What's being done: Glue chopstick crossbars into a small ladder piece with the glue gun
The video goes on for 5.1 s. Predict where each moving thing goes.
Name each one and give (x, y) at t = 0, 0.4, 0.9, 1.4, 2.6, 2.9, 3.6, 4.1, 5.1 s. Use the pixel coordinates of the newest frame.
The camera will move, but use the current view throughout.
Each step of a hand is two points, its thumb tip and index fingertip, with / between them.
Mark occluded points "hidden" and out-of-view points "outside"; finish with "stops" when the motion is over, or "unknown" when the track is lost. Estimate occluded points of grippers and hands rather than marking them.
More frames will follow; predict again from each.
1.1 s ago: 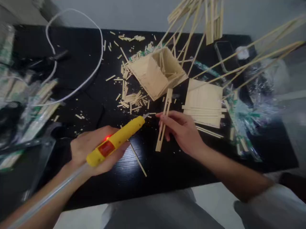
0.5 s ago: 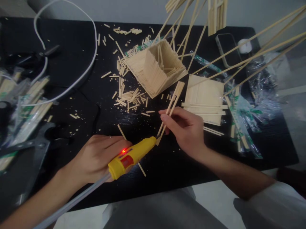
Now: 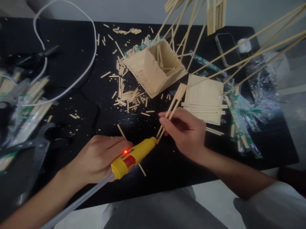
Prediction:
yellow hot glue gun: (134, 157) (131, 156) (117, 142) (111, 133) (121, 136) (120, 136) (119, 136) (112, 132) (115, 133)
small chopstick ladder piece: (171, 113) (175, 107) (168, 112) (167, 112) (181, 124) (183, 124) (184, 120) (172, 109) (154, 128)
left hand: (132, 157)/(134, 150) (130, 157)/(130, 148) (125, 142)/(122, 138) (117, 135)/(116, 137) (127, 139)/(121, 143) (127, 137)/(123, 142) (125, 138)/(119, 143) (120, 133)/(121, 134) (123, 133)/(123, 134)
right hand: (160, 119)/(158, 118) (165, 109)/(163, 110) (165, 105)/(163, 111) (165, 108)/(166, 112) (165, 126)/(161, 121) (167, 125)/(163, 121) (170, 122)/(167, 118) (167, 108)/(165, 106) (148, 126)/(146, 126)

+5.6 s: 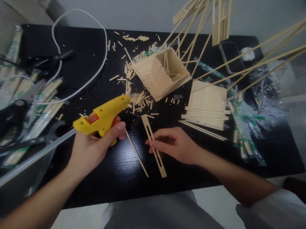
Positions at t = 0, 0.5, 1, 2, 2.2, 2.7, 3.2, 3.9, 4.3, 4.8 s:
yellow hot glue gun: (104, 116) (104, 114) (96, 116) (100, 120) (101, 120) (101, 122) (100, 122) (103, 121) (104, 122) (108, 123)
small chopstick ladder piece: (154, 146) (154, 152) (155, 153) (157, 155) (157, 154) (158, 156) (159, 158) stops
left hand: (126, 122)/(120, 123) (130, 128)/(121, 121) (130, 127)/(120, 122) (130, 127)/(128, 125) (129, 126)/(131, 125) (131, 128)/(133, 124) (132, 128)/(134, 125) (135, 133)/(133, 127) (137, 136)/(132, 132) (139, 140)/(132, 132)
right hand: (146, 146)/(148, 148) (145, 156)/(146, 156) (145, 156)/(146, 156) (145, 155)/(146, 157) (145, 155)/(148, 156) (146, 153)/(148, 157) (148, 153)/(148, 160) (149, 153)/(149, 161) (150, 157)/(150, 164) (149, 157)/(149, 164)

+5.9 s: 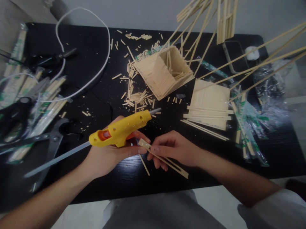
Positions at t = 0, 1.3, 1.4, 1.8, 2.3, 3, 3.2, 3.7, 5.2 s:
yellow hot glue gun: (120, 129) (119, 131) (118, 131) (114, 127) (112, 124) (111, 121) (110, 121) (110, 124) (91, 113)
small chopstick ladder piece: (164, 158) (163, 158) (163, 157) (162, 155) (161, 154) (161, 154) (159, 153) (156, 153) (149, 147)
left hand: (148, 147)/(143, 142) (148, 149)/(137, 140) (148, 149)/(139, 140) (146, 145)/(140, 141) (144, 142)/(141, 139) (141, 142)/(130, 131) (140, 142)/(127, 129) (142, 144)/(130, 132) (130, 132)/(113, 119)
right hand: (149, 148)/(150, 161) (149, 151)/(151, 160) (149, 150)/(151, 158) (154, 134)/(155, 138) (152, 136)/(155, 144) (153, 136)/(156, 150) (151, 152)/(153, 160) stops

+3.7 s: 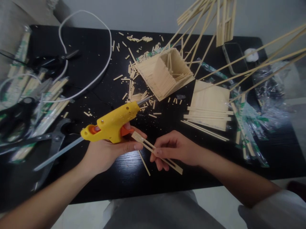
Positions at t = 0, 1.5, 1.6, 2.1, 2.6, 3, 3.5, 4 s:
yellow hot glue gun: (112, 124) (93, 113) (90, 112) (78, 103) (80, 102) (81, 103) (76, 102) (105, 116)
small chopstick ladder piece: (157, 153) (150, 147) (148, 145) (135, 135) (135, 136) (136, 136) (134, 134) (156, 149)
left hand: (143, 144)/(131, 132) (131, 132)/(115, 119) (130, 128)/(112, 117) (117, 115)/(101, 105) (116, 113)/(101, 105) (117, 114)/(103, 105) (116, 112)/(99, 104) (137, 131)/(124, 123)
right hand: (152, 153)/(153, 162) (151, 152)/(152, 161) (151, 152)/(152, 161) (151, 158)/(153, 165) (152, 160)/(152, 165) (152, 160)/(151, 167) (152, 165)/(152, 170) (150, 151)/(148, 162)

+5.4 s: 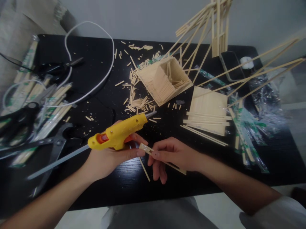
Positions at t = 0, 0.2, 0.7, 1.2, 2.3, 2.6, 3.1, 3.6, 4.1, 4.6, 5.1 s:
yellow hot glue gun: (119, 132) (115, 130) (115, 131) (117, 131) (109, 127) (108, 126) (111, 128) (114, 128) stops
small chopstick ladder piece: (163, 159) (164, 159) (165, 159) (164, 157) (164, 155) (163, 155) (162, 155) (157, 150) stops
left hand: (145, 149)/(140, 144) (143, 146)/(135, 138) (143, 144)/(134, 139) (145, 146)/(136, 137) (140, 139)/(133, 134) (137, 136)/(131, 134) (138, 138)/(135, 136) (139, 138)/(135, 137) (140, 136)/(136, 138) (138, 135)/(134, 134) (140, 136)/(134, 137)
right hand: (151, 152)/(150, 165) (151, 151)/(151, 164) (151, 152)/(152, 164) (150, 152)/(152, 162) (152, 143)/(149, 157) (151, 144)/(149, 156) (148, 150)/(155, 154) (146, 155)/(154, 154) stops

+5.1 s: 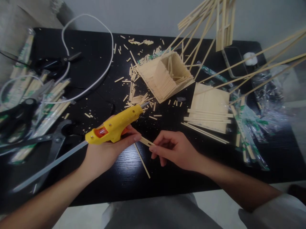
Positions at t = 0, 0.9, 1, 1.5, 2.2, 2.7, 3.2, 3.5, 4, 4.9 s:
yellow hot glue gun: (114, 125) (119, 130) (120, 131) (125, 136) (115, 132) (121, 132) (119, 130) (109, 122) (111, 122) (91, 110)
small chopstick ladder piece: (157, 148) (156, 145) (156, 146) (155, 147) (166, 155) (152, 147) (152, 147) (181, 121) (210, 104) (211, 107)
pair of loose wooden chopsticks: (205, 133) (205, 133) (205, 133) (205, 133) (205, 133) (205, 133) (205, 133) (205, 133) (205, 133) (198, 137)
left hand: (140, 134)/(134, 134) (146, 139)/(132, 131) (146, 138)/(132, 131) (147, 140)/(133, 133) (143, 137)/(132, 133) (148, 141)/(137, 136) (143, 137)/(134, 134) (131, 123)/(127, 129) (133, 122)/(128, 127) (119, 112)/(115, 117)
right hand: (147, 153)/(155, 151) (147, 151)/(154, 151) (146, 150)/(154, 152) (146, 152)/(154, 152) (149, 143)/(151, 152) (147, 151)/(151, 153) (145, 150)/(149, 151) (179, 118)/(173, 120) (204, 103)/(196, 105) (194, 134)/(192, 137)

